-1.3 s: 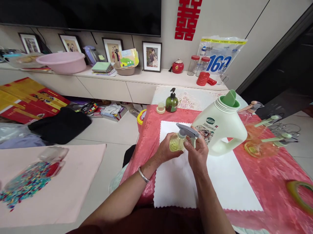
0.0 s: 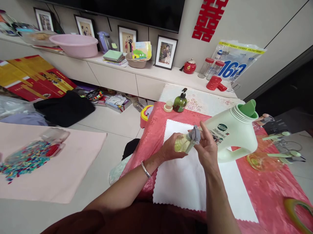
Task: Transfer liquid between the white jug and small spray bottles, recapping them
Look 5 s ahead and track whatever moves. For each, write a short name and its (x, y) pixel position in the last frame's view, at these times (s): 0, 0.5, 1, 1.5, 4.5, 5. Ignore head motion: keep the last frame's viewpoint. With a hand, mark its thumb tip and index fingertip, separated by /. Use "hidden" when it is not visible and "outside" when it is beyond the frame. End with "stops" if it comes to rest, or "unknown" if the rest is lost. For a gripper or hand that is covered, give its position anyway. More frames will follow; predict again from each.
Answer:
yellow spray bottle with gray trigger: (185, 142) (184, 142) (184, 143) (201, 149) hidden hidden
dark green bottle: (180, 104) (180, 104) (180, 104) (180, 104) (181, 104) (178, 139)
black pump cap: (184, 93) (184, 93) (184, 93) (184, 93) (184, 91) (181, 125)
left hand: (187, 156)/(183, 136) (188, 156)/(183, 137) (187, 154)/(182, 136) (187, 164)/(183, 132) (184, 97)/(183, 94) (182, 132)/(180, 127)
right hand: (191, 139)/(202, 122) (190, 139)/(201, 121) (187, 138)/(193, 126) (205, 145)/(205, 144) unknown

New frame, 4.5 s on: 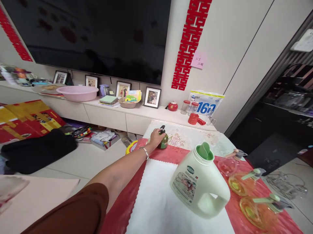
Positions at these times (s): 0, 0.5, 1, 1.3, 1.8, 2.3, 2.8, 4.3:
dark green bottle: (163, 141) (152, 187) (154, 211) (152, 215) (152, 211) stops
black pump cap: (162, 130) (152, 169) (153, 204) (152, 204) (152, 200) (155, 200) (155, 198) (170, 206)
left hand: (164, 134)/(163, 131) (156, 178)/(154, 170) (160, 215)/(159, 197) (160, 223)/(156, 195) (162, 224)/(155, 191) (160, 219)/(157, 190) (160, 220)/(158, 190) (160, 226)/(156, 191)

